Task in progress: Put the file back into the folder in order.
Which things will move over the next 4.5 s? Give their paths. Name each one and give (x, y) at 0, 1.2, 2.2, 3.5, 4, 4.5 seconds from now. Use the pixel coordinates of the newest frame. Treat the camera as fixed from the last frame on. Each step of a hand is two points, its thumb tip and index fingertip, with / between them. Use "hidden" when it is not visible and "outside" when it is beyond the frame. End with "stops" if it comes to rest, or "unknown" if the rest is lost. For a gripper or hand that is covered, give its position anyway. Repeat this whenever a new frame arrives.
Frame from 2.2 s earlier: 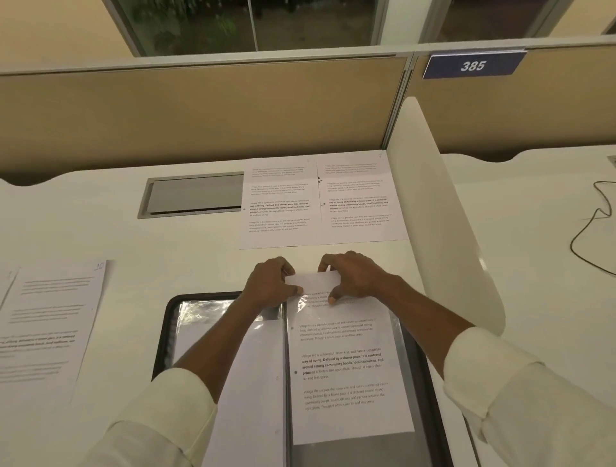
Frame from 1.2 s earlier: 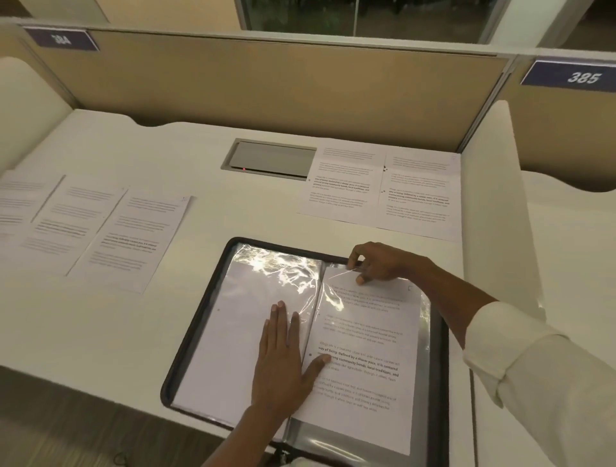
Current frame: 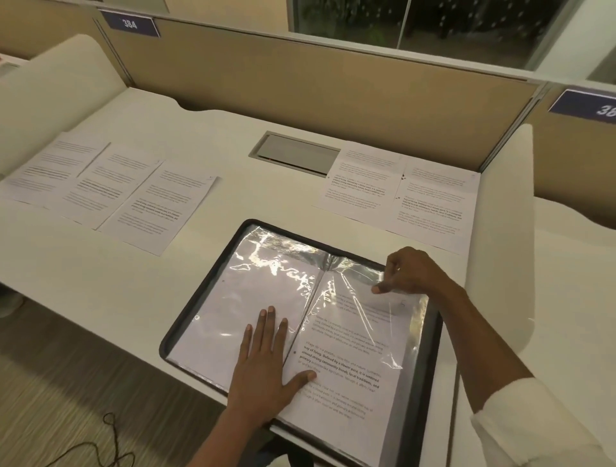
printed paper sheet: (346, 364) (327, 344) (261, 327) (258, 313) stops
printed paper sheet: (363, 183) (363, 183) (363, 183) (361, 184) (359, 183) (347, 177)
clear plastic folder sleeve: (351, 356) (331, 332) (265, 314) (264, 303) stops
left hand: (314, 370)/(284, 316) (370, 367)/(338, 333) (220, 306)/(203, 304) (349, 171)/(333, 175) (350, 177)/(341, 175) (333, 170)/(332, 163)
right hand: (372, 292)/(389, 284) (364, 360)/(334, 333) (250, 344)/(270, 321) (381, 193)/(395, 195) (378, 199)/(391, 198) (372, 183)/(380, 187)

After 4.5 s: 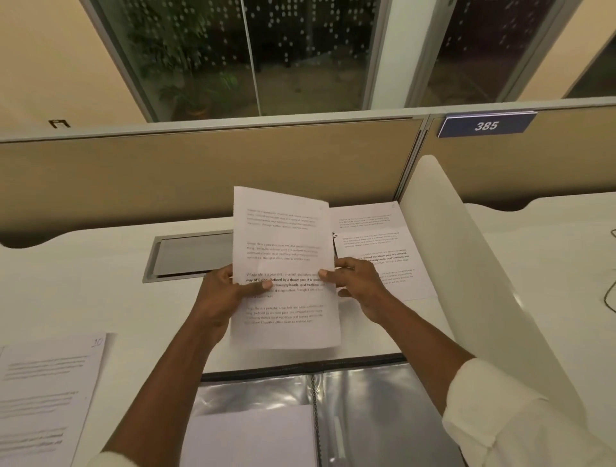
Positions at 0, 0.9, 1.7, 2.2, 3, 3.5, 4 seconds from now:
printed paper sheet: (285, 270) outside (392, 376) (387, 306) (369, 264) (378, 268) (372, 276)
clear plastic folder sleeve: (380, 419) (380, 419) (380, 419) outside outside outside outside
left hand: (272, 287)/(265, 270) outside/(319, 451) outside (438, 437)/(389, 423) (437, 402)/(424, 435) (420, 411)/(418, 431) (428, 413)/(419, 428)
right hand: (319, 272)/(326, 268) (399, 395)/(399, 369) (393, 324)/(384, 311) (402, 273)/(400, 263) (390, 235)/(386, 227) (385, 230)/(373, 224) (371, 237)/(361, 234)

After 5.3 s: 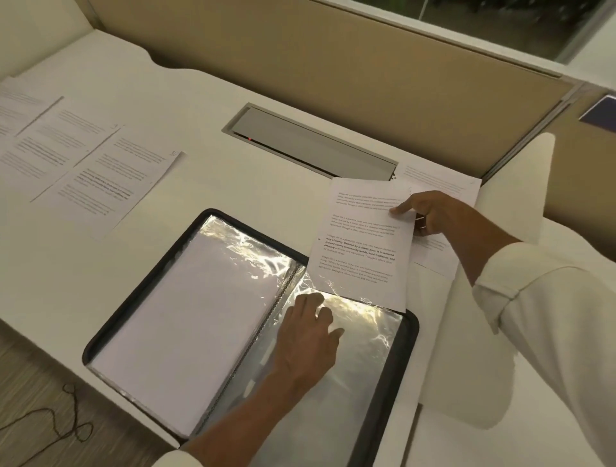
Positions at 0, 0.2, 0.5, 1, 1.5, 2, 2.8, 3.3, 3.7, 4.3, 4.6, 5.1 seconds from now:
printed paper sheet: (364, 241) (363, 242) (369, 241) (375, 238) (366, 237) (365, 259) (350, 294) (343, 314) (339, 319) (323, 347) (323, 346) (313, 366)
clear plastic folder sleeve: (308, 385) (318, 383) (317, 372) stops
left hand: (339, 331)/(327, 322) (323, 288)/(316, 292) (315, 234)/(305, 230) (333, 247)/(325, 238) (323, 247)/(329, 233) (322, 264)/(327, 251) (322, 244)/(315, 238) (314, 268)/(314, 255) (318, 274)/(315, 238) (277, 410)/(277, 334) (271, 442)/(268, 364) (263, 452)/(256, 378)
right hand: (389, 219)/(399, 213) (389, 225)/(399, 221) (395, 228)/(404, 226) (413, 225)/(416, 221) (391, 283)/(396, 271) (399, 272)/(405, 271) (391, 281)/(403, 275) (396, 268)/(417, 252) (381, 265)/(391, 257) (362, 286)/(361, 278) (322, 281)/(336, 260) (312, 273)/(319, 267)

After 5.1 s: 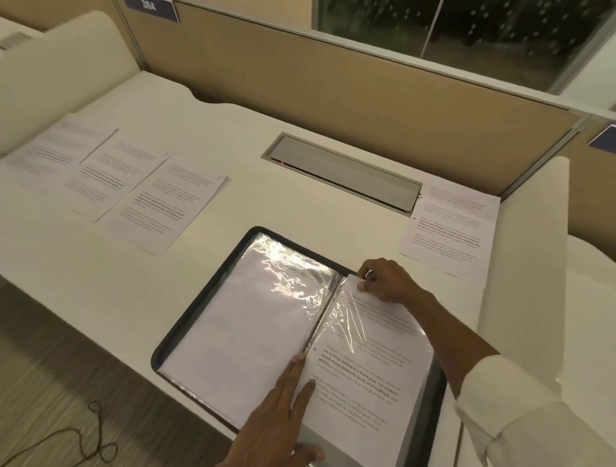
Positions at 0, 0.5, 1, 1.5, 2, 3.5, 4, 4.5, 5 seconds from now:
printed paper sheet: (361, 371) (362, 377) (359, 387) (357, 392) (358, 393) (277, 343) (247, 338) (254, 328) (285, 321)
clear plastic folder sleeve: (361, 376) (361, 376) (361, 376) (361, 376) (363, 383) (283, 334) (252, 327) (258, 317) (301, 304)
left hand: (326, 450)/(312, 382) (322, 432)/(313, 389) outside/(315, 396) outside/(317, 387) outside/(316, 391) (263, 342)/(271, 352) (217, 319)/(199, 323) (230, 309)/(215, 294) (369, 259)/(352, 263)
right hand: (355, 284)/(360, 279) (353, 300)/(359, 282) (352, 310)/(357, 282) (359, 314)/(362, 284) (383, 314)/(391, 296) (357, 372)/(309, 331) (241, 368)/(262, 332) (273, 342)/(275, 332) (420, 272)/(430, 271)

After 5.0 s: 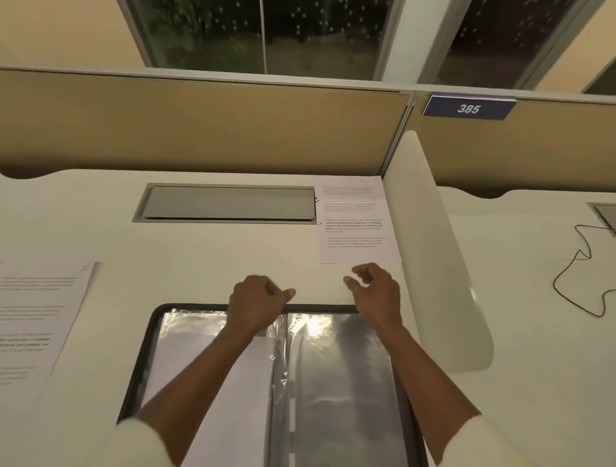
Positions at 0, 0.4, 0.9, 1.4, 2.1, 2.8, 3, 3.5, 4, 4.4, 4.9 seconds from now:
printed paper sheet: (354, 218) (354, 218) (349, 223) (351, 222) (323, 239) (304, 327) (297, 333) (310, 312) (345, 229) (350, 229) (350, 212)
left hand: (295, 291)/(281, 303) (327, 230)/(311, 234) (343, 227)/(330, 228) (338, 239)/(331, 231) (295, 262)/(291, 254) (255, 338)/(256, 324) (242, 348)/(246, 327) (255, 337)/(246, 339) (348, 352)/(322, 349) (391, 350)/(340, 328) (358, 336)/(360, 357)
right hand: (346, 278)/(354, 272) (360, 248)/(384, 235) (361, 252)/(382, 243) (361, 254)/(379, 247) (351, 260)/(362, 249) (348, 284)/(352, 259) (340, 286)/(337, 270) (325, 280)/(322, 268) (372, 219)/(372, 206) (377, 219)/(374, 206) (377, 192)/(379, 185)

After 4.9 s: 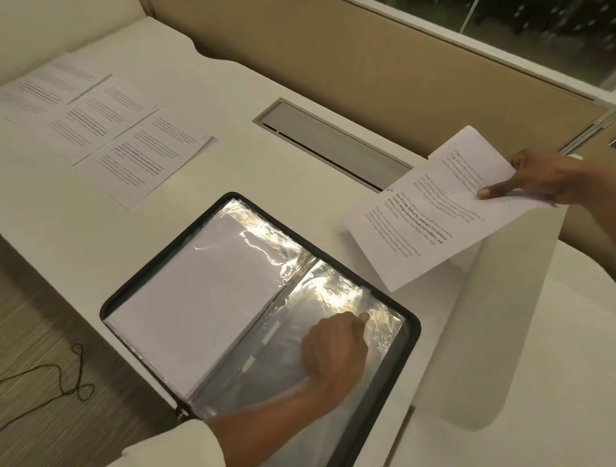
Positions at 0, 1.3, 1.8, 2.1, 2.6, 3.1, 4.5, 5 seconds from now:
printed paper sheet: (438, 207) (384, 235) (389, 243) (387, 241) (386, 247) (386, 252) (376, 261) (357, 292)
left hand: (364, 311)/(354, 332) (363, 344)/(360, 353) (376, 344)/(369, 350) (388, 326)/(360, 311) (398, 384)/(382, 310) (401, 393)/(391, 319) (349, 231)/(341, 222) (341, 253)/(329, 243)
right hand: (480, 194)/(488, 189) (410, 199)/(407, 192) (420, 208)/(415, 203) (419, 204)/(423, 196) (420, 220)/(431, 219) (425, 218)/(437, 221) (405, 239)/(417, 242) (407, 257)/(424, 249)

